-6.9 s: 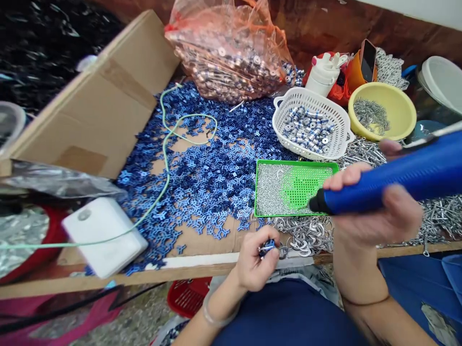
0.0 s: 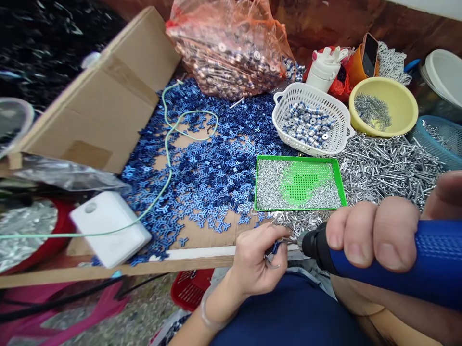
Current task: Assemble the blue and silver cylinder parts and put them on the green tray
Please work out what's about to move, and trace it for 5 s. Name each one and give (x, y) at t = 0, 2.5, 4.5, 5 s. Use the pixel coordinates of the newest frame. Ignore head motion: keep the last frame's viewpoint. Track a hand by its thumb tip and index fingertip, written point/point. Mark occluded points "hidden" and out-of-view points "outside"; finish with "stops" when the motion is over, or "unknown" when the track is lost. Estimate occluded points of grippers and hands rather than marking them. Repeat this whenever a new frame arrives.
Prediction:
blue electric screwdriver: (401, 258) (405, 164) (420, 108) (420, 108)
left hand: (282, 244)/(291, 242) (230, 282)/(236, 283) (247, 246)/(246, 235) (245, 249)/(244, 237)

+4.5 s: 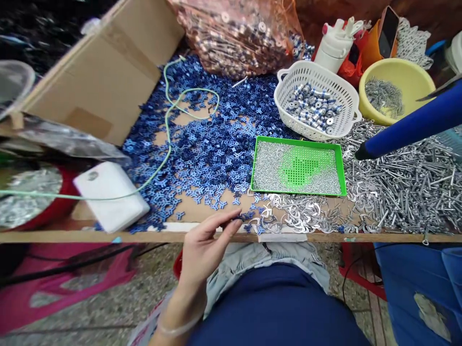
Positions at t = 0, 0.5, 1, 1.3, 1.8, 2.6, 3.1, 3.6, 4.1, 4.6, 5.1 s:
blue three-armed bracket with silver hooks: (242, 216) (242, 218) (249, 224) (265, 232) (275, 241) (272, 241) (269, 247) (267, 241) (266, 249) (259, 240) (261, 227)
left hand: (240, 222)/(240, 212) (238, 225)/(238, 214) (248, 230)/(250, 221) (262, 238)/(265, 233) (276, 243)/(277, 237) (273, 254)/(269, 249) (266, 253)/(268, 247) (268, 246)/(266, 242) (267, 256)/(265, 250) (259, 242)/(255, 236) (260, 233)/(256, 226)

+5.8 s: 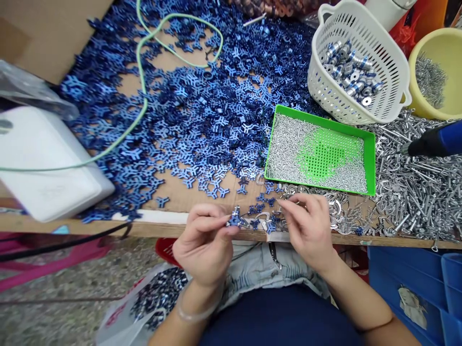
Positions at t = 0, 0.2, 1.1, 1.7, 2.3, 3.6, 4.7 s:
blue three-armed bracket with silver hooks: (235, 219) (224, 215) (218, 212) (232, 224) (253, 239) (266, 261) (242, 208)
small blue three-armed plate: hidden hidden hidden (244, 178) (253, 242) hidden hidden
left hand: (236, 226)/(227, 223) (222, 216)/(217, 217) (221, 217)/(209, 216) (231, 230)/(221, 228) (250, 242)/(247, 239) (272, 285)/(276, 266) (243, 213)/(245, 205)
right hand: (291, 212)/(278, 203) (286, 211)/(271, 202) (257, 228)/(255, 226) (241, 180)/(245, 178) (251, 243)/(257, 239) (275, 277)/(272, 265) (329, 101)/(340, 76)

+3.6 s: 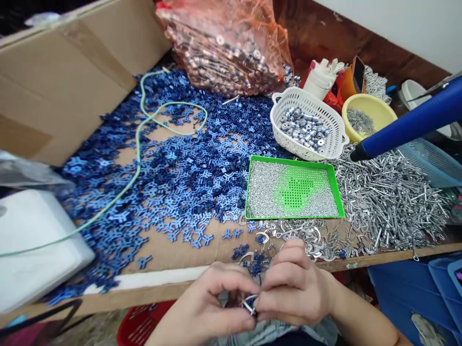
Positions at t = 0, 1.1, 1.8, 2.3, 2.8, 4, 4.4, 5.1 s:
blue three-armed bracket with silver hooks: (250, 304) (228, 252) (227, 251) (224, 250) (222, 249) (223, 249) (270, 248) (260, 260)
bunch of blue and silver cylinders: hidden (298, 132) (279, 183) stops
long silver screw: hidden hidden hidden hidden hidden (340, 223) (297, 292) (279, 266)
left hand: (255, 329)/(260, 308) (229, 259)/(230, 249) (228, 257)/(229, 246) (224, 257)/(226, 247) (227, 253)/(222, 245) (228, 254)/(222, 243) (275, 257)/(274, 241) (269, 266)/(267, 248)
right hand: (258, 319)/(255, 306) (296, 144)/(300, 126) (274, 193)/(269, 181) (371, 188)/(363, 186) (357, 177)/(359, 178) (336, 225)/(335, 228) (283, 273)/(280, 263) (285, 276)/(279, 262)

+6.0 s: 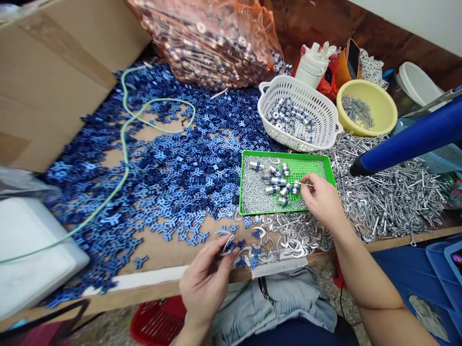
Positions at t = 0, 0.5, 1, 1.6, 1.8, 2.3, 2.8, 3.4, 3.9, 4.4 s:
blue three-armed bracket with silver hooks: (228, 245) (226, 247) (225, 247) (226, 247) (225, 247) (227, 252) (239, 268) (237, 269) (217, 251) (242, 284)
long silver screw: (306, 185) (307, 186) (306, 175) (306, 169) (296, 181) (245, 252) (271, 264) hidden hidden hidden
blue and silver cylinder: hidden (293, 177) (297, 169) (297, 166) (296, 164) (258, 253) (252, 266) (249, 269) (225, 254) hidden
left hand: (233, 251)/(228, 238) (230, 253)/(227, 241) (231, 252)/(226, 241) (231, 251)/(227, 240) (231, 252)/(227, 239) (225, 270)/(235, 245) (249, 277)/(253, 254) (229, 272)/(243, 261) (209, 250)/(216, 252) (252, 290)/(256, 281)
right hand: (304, 188)/(300, 188) (307, 187)/(302, 188) (310, 180)/(305, 179) (306, 172)/(302, 165) (298, 166)/(297, 162) (271, 260)/(259, 245) (267, 272)/(257, 266) (260, 277)/(254, 261) (236, 301)/(238, 266) (278, 291)/(268, 286)

